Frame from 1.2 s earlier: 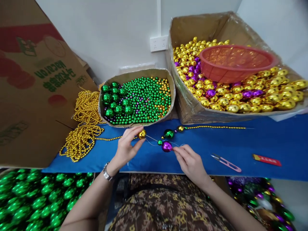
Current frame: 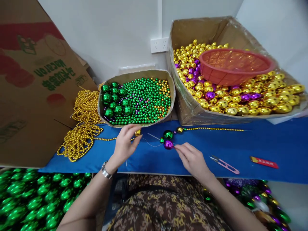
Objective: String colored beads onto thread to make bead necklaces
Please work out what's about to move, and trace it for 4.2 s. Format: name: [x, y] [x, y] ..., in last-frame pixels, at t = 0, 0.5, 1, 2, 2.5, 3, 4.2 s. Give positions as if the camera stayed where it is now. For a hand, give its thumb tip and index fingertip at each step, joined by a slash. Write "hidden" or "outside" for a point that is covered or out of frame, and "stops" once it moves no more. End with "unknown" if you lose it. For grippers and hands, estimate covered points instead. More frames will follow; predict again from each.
large gold bead: [138, 133] [141, 131] [146, 134] [154, 143] [149, 143] [151, 144] hidden
threaded needle with purple and green beads: [168, 145] [164, 149] [163, 148] [164, 152] [162, 152] [159, 152] [172, 158]
left hand: [140, 135]/[142, 128] [139, 129]/[139, 126] [145, 136]/[144, 129] [149, 139]/[153, 134] [146, 141]/[145, 140] [148, 140]/[148, 140] [172, 160]/[174, 157]
right hand: [177, 150]/[172, 147] [173, 155]/[169, 154] [171, 154]/[167, 152] [169, 154]/[167, 149] [170, 156]/[166, 150] [168, 156]/[164, 150] [187, 148]/[182, 147]

